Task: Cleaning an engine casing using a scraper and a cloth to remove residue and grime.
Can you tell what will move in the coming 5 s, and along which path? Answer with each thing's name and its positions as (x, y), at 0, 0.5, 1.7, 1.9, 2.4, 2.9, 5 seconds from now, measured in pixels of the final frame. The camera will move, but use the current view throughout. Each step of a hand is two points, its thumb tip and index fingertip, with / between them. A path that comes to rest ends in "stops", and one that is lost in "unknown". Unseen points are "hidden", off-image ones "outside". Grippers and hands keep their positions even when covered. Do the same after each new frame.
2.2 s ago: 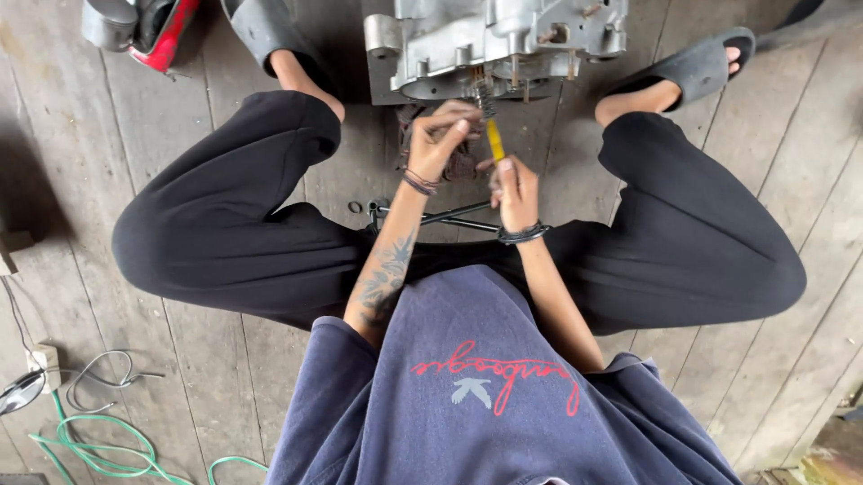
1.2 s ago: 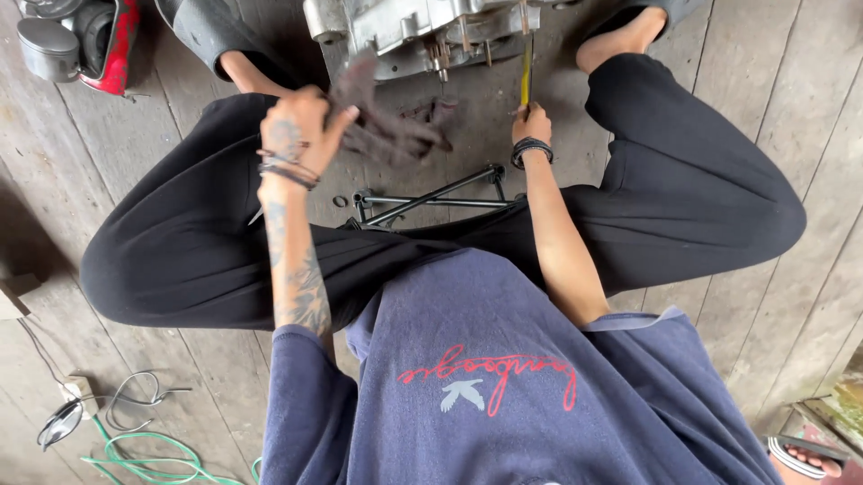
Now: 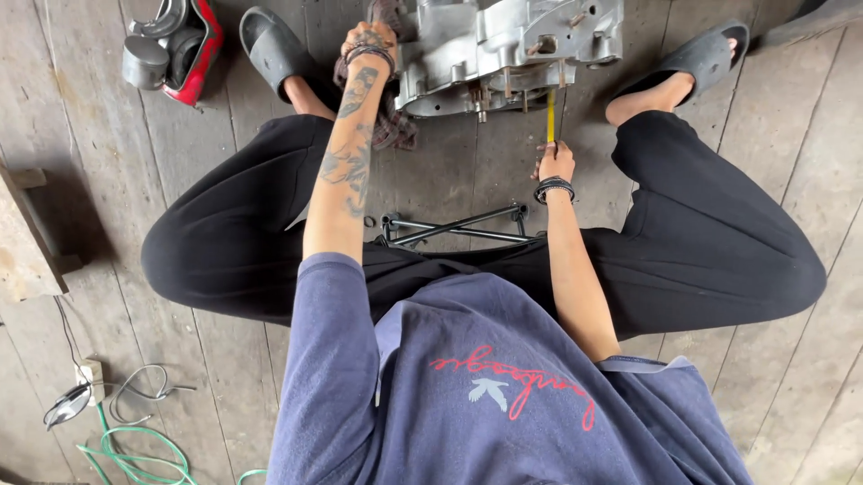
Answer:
yellow-handled scraper brush: (552, 119) (538, 140) (512, 146) stops
dirty gray-maroon cloth: (387, 94) (378, 64) (504, 22) (494, 16) outside (455, 19) hidden
silver engine casing: (499, 47) (499, 47) (499, 47) (499, 47) (499, 47) (499, 47) (515, 60)
left hand: (384, 40)/(378, 48) (323, 5)/outside (429, 47)/(417, 56) (433, 45)/(421, 54) (430, 39)/(416, 49) (428, 53)/(411, 53) (407, 57)/(386, 51)
right hand: (554, 147)/(542, 149) (534, 146)/(540, 151) (461, 19)/(467, 27) (449, 40)/(458, 37) outside outside unknown

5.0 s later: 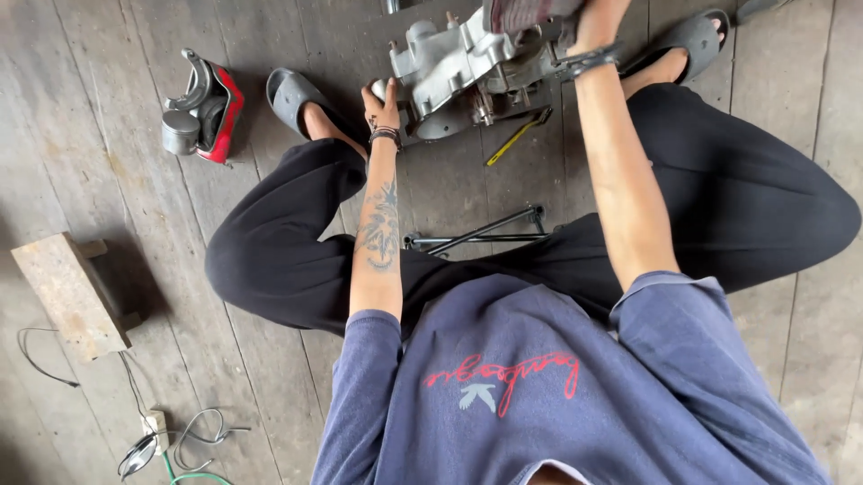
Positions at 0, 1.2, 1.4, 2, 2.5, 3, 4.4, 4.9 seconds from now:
dirty gray-maroon cloth: hidden (530, 161) (449, 134) (441, 128) (453, 123) (461, 138) (476, 161) (513, 125)
silver engine casing: (479, 65) (478, 88) (465, 90) (464, 74) (473, 74) (471, 82) stops
left hand: (394, 85)/(377, 84) (468, 117)/(450, 69) (449, 99)/(434, 64) (450, 88)/(441, 51) (454, 93)/(439, 59) (458, 88)/(445, 56) (457, 94)/(440, 61) (454, 95)/(442, 62)

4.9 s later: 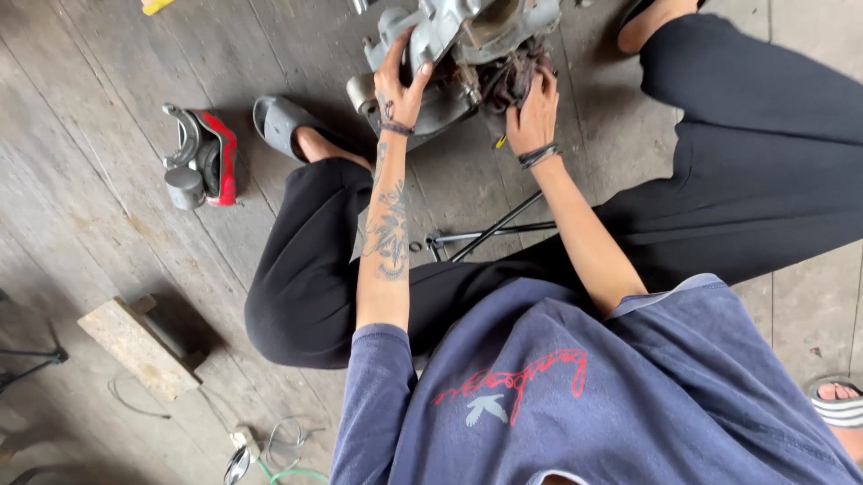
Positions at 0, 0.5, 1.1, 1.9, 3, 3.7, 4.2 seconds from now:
dirty gray-maroon cloth: (512, 81) (555, 79) (549, 25) (481, 54) (538, 92) (496, 63) (507, 50)
right hand: (516, 109)/(530, 72) (584, 70)/(588, 44) outside (486, 88)/(497, 31) (551, 88)/(546, 56) (547, 34)/(524, 29) (500, 70)/(533, 18)

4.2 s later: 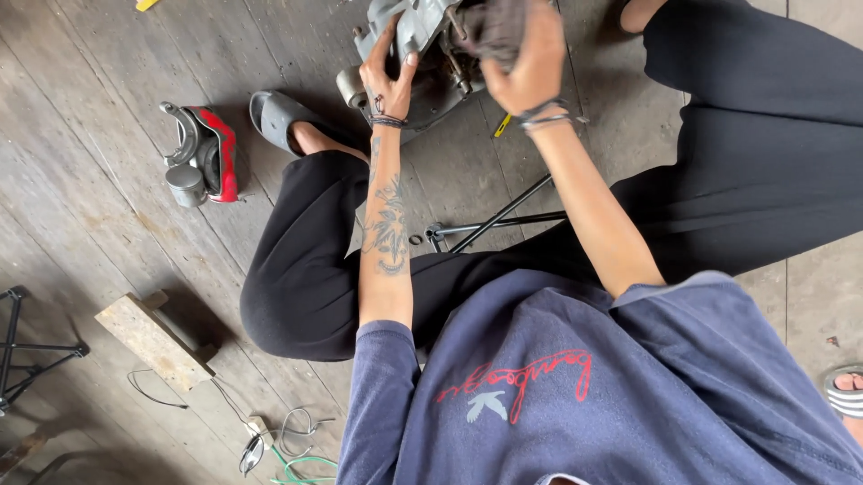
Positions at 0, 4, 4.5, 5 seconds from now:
left hand: (417, 55)/(394, 22) (404, 56)/(387, 19) (398, 59)/(379, 23) (394, 57)/(376, 19)

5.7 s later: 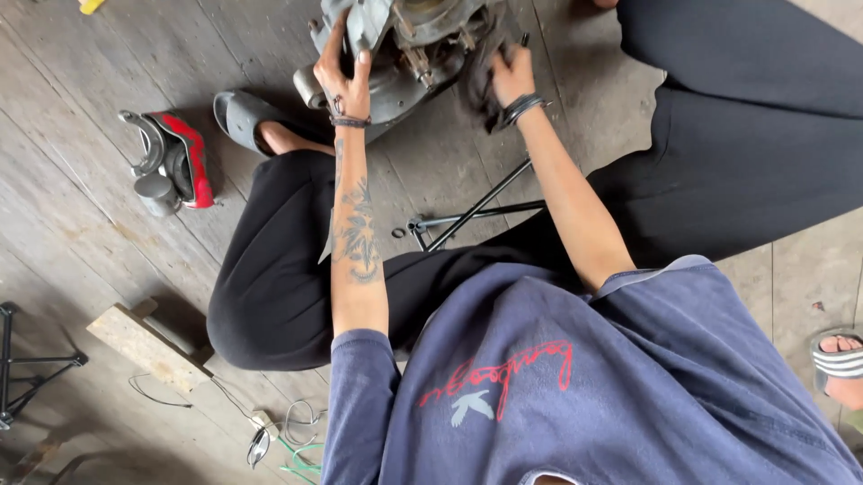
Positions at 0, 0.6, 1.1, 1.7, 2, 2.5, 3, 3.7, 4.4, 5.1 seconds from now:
dirty gray-maroon cloth: (485, 70) (479, 62) (448, 95) (423, 117) (415, 123) (408, 111) (408, 111) (414, 119) (417, 110) (445, 123)
silver engine casing: (405, 38) (384, 75) (367, 100) (364, 92) (352, 97) (308, 105) (344, 79) (340, 89) (342, 92) (415, 87)
left hand: (367, 53)/(344, 13) (380, 53)/(354, 25) (383, 48)/(362, 32) (389, 53)/(367, 37) (387, 46)/(367, 39) (399, 44)/(366, 27) (391, 40)/(362, 30) (388, 45)/(365, 31) (398, 72)/(364, 36) (401, 58)/(369, 28)
right hand: (495, 53)/(506, 47) (470, 95)/(485, 63) (461, 100)/(468, 72) (439, 125)/(441, 103) (412, 113)/(422, 89) (400, 91)/(412, 80) (388, 89)/(408, 65) (418, 76)/(435, 83) (379, 115)/(386, 96) (446, 127)/(430, 110)

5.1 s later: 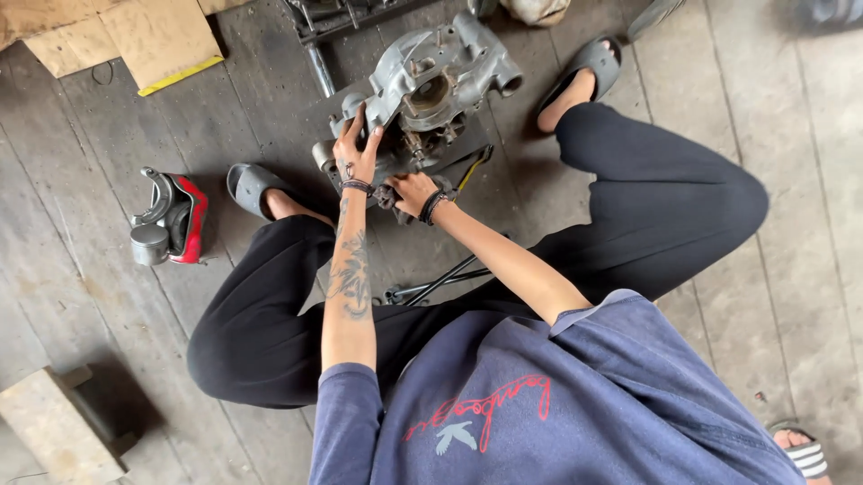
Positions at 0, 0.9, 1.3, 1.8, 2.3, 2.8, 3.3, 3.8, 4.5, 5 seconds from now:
dirty gray-maroon cloth: (402, 198) (523, 43) (440, 34) (435, 21) (426, 31) (523, 14) outside outside (519, 16) outside
silver engine casing: (418, 92) (358, 150) stops
left hand: (382, 129)/(362, 104) (450, 104)/(422, 84) (423, 13)/(408, 33) (440, 24)/(434, 44) (451, 26)/(448, 34) (501, 35)/(484, 44) (486, 60)/(436, 2) (484, 73)/outside (479, 74)/(425, 2) (479, 69)/outside
right hand: (402, 201)/(391, 185) outside outside (483, 2)/(487, 22) (493, 10)/(501, 16) outside (459, 37)/outside outside outside outside

